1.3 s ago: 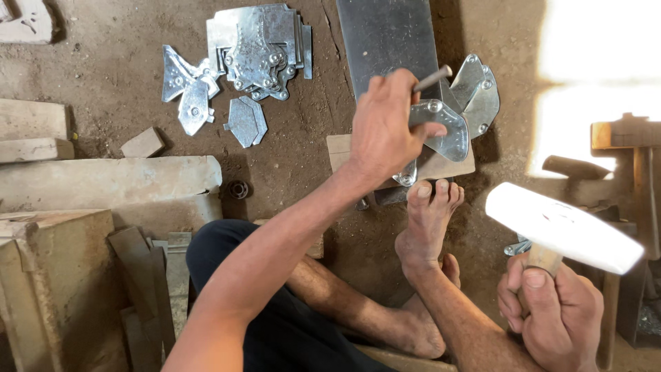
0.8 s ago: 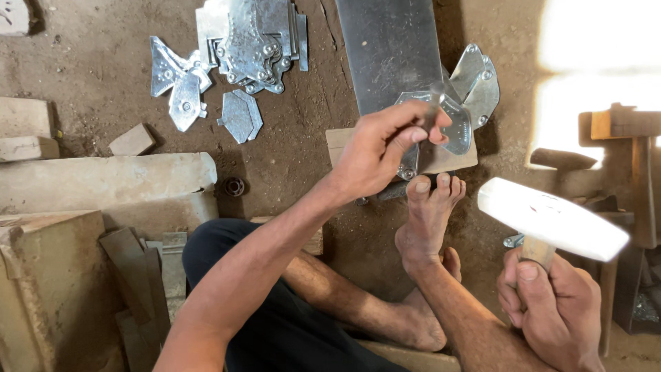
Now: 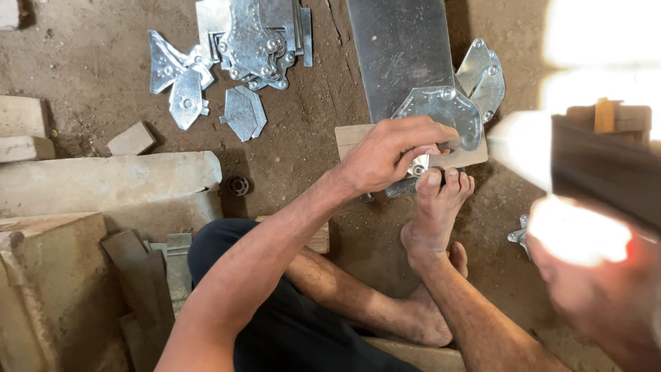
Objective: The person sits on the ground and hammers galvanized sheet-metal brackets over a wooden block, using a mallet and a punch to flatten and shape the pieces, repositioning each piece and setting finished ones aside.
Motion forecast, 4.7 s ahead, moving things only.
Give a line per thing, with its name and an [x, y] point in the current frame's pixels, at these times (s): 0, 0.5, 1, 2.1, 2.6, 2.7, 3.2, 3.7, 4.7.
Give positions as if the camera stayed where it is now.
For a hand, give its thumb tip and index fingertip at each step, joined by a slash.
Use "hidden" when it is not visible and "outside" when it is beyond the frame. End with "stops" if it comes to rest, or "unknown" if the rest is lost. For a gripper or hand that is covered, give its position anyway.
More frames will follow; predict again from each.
steel hammer with wooden handle: [589, 181] [656, 200] outside [600, 238] [552, 216] [535, 206] [620, 175] outside [624, 252]
steel punch: [427, 162] [428, 161] [429, 159] [426, 96] [454, 132] [452, 138] [448, 146] [452, 146] [465, 142]
curved galvanized sheet-metal bracket: [436, 116] [441, 115] [443, 115] [442, 162] [435, 169] [432, 170] [428, 172] [428, 171] [448, 176]
brown cardboard piece: [412, 148] [412, 148] [412, 148] [424, 146] [419, 147] [419, 147] [419, 147] [419, 147] [440, 151]
left hand: [428, 148]/[455, 130] [428, 147]/[454, 130] [431, 143]/[455, 125] [430, 133]/[421, 102] [442, 142]/[461, 129] [439, 145]/[458, 130] [433, 151]/[454, 134] stops
right hand: [612, 268]/[588, 275] [619, 268]/[605, 288] [623, 258]/[606, 278] [577, 279]/[550, 289] [535, 257]/[526, 282] [534, 252]/[523, 273] [626, 275]/[590, 276] [579, 244]/[558, 259] [601, 291]/[565, 299]

